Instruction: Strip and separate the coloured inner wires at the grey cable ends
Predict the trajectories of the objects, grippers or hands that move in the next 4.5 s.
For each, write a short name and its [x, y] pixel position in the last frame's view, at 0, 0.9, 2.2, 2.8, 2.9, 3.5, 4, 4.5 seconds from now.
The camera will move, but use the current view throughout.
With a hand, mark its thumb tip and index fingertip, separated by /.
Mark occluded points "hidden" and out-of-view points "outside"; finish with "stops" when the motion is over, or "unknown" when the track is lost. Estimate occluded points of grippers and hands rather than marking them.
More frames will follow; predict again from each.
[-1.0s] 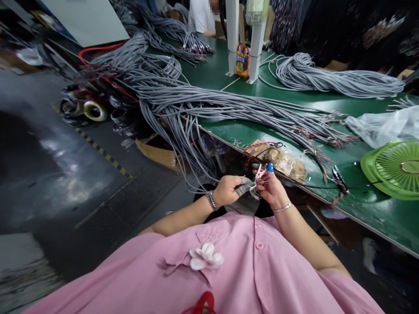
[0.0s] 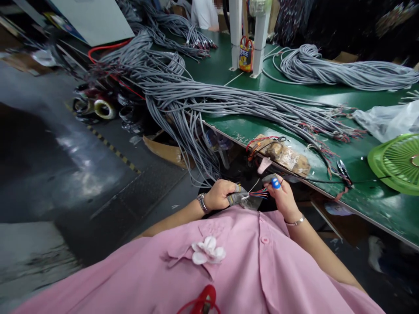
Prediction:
grey cable with coloured inner wires: [242, 195] [242, 187] [242, 194] [248, 189] [248, 194] [241, 177] [250, 170] [253, 174]
left hand: [243, 199]/[245, 197] [237, 187]/[237, 191] [241, 196]/[239, 196] [246, 191]/[244, 190] [245, 195]/[242, 195] [234, 180]/[236, 180] [247, 170]/[247, 173] [252, 174]/[250, 176]
right hand: [270, 180]/[264, 183] [258, 198]/[258, 205] [252, 200]/[254, 204] [254, 184]/[253, 189] [258, 181]/[257, 186] [272, 171]/[268, 183] [270, 163]/[263, 173] [272, 156]/[265, 168]

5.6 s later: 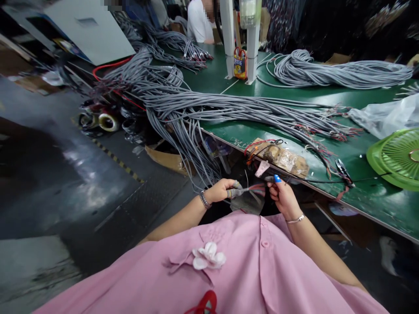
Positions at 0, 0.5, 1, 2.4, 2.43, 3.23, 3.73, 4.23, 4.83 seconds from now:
grey cable with coloured inner wires: [244, 190] [217, 179] hidden hidden hidden hidden hidden hidden hidden
grey cable with coloured inner wires: hidden hidden hidden [244, 107] [250, 112] [224, 199] [218, 218] [224, 195] [219, 191]
left hand: [241, 195]/[242, 193] [220, 168]/[220, 166] [233, 134]/[234, 127] [247, 111]/[245, 104] [251, 119]/[251, 114] [241, 203]/[246, 207] [227, 220]/[229, 223] [237, 198]/[244, 192] [233, 191]/[235, 197]
right hand: [276, 177]/[270, 183] [330, 165]/[320, 164] [316, 156]/[311, 162] [311, 157]/[307, 161] [311, 157]/[307, 160] [314, 158]/[310, 160] [267, 200]/[262, 203] [234, 207]/[236, 207] [249, 194]/[247, 188]

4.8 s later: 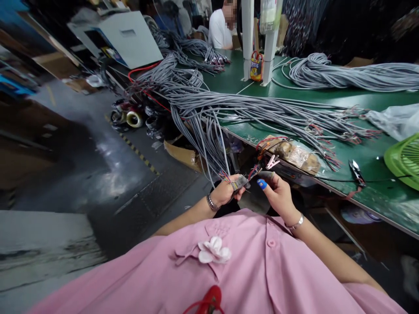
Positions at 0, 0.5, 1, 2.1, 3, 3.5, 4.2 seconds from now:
grey cable with coloured inner wires: [232, 179] [235, 178] [235, 176] [236, 187] [236, 189] [235, 191] [234, 194]
left hand: [245, 179]/[246, 187] [246, 184]/[247, 188] [242, 178]/[244, 183] [247, 198]/[246, 204] [249, 202]/[250, 202] [250, 205]/[250, 206] [248, 208]/[247, 206]
right hand: [260, 183]/[258, 178] [261, 181]/[259, 178] [258, 193]/[253, 190] [260, 200]/[257, 202] [258, 198]/[257, 193] [257, 201]/[259, 192] [258, 200]/[259, 190]

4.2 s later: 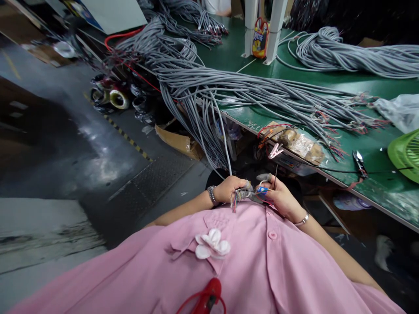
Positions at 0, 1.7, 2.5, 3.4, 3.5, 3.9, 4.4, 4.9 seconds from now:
grey cable with coloured inner wires: [234, 183] [248, 158] [231, 148] [238, 163] [236, 164] [240, 166] [239, 166] [237, 169]
right hand: [259, 191]/[260, 180] [276, 191]/[272, 183] [259, 181]/[260, 182] [298, 187]/[298, 184] [355, 181]/[354, 179] outside/[415, 186] [406, 185]/[400, 184] [281, 172]/[275, 177]

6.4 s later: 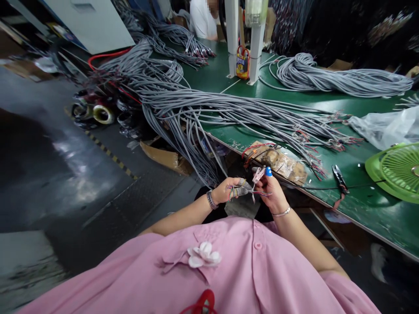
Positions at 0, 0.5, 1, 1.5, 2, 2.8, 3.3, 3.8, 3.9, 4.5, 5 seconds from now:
grey cable with coloured inner wires: [234, 184] [232, 199] [227, 183] [233, 179] [232, 187] [222, 199] [223, 191] [233, 183] [235, 184] stops
left hand: [247, 193]/[249, 192] [240, 213]/[242, 211] [237, 191]/[240, 189] [249, 185]/[250, 183] [241, 197]/[243, 196] [236, 206]/[237, 202] [228, 204]/[236, 205] [241, 187]/[241, 184] [242, 187]/[242, 185] [245, 187]/[246, 184] [247, 187]/[247, 183]
right hand: [267, 168]/[261, 176] [272, 175]/[262, 183] [265, 170]/[259, 179] [263, 169]/[259, 178] [271, 173]/[259, 179] [244, 204]/[246, 208] [263, 195]/[261, 197] [268, 173]/[259, 186] [266, 171]/[259, 182] [263, 171]/[261, 180] [264, 168]/[260, 176]

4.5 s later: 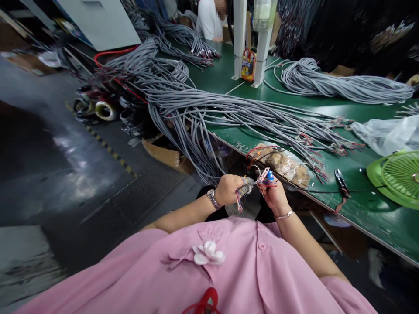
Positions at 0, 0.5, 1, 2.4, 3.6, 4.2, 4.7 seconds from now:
grey cable with coloured inner wires: [241, 185] [241, 186] [242, 189] [221, 192] [216, 185] [222, 198] [230, 190]
left hand: [249, 188]/[250, 186] [251, 188]/[251, 185] [252, 192]/[249, 190] [243, 203]/[246, 184] [237, 196]/[239, 175] [241, 213]/[242, 211] [246, 193]/[245, 194]
right hand: [267, 173]/[264, 181] [268, 170]/[263, 178] [274, 169]/[264, 178] [264, 197]/[262, 191] [245, 200]/[244, 192] [248, 199]/[247, 201] [252, 200]/[250, 201]

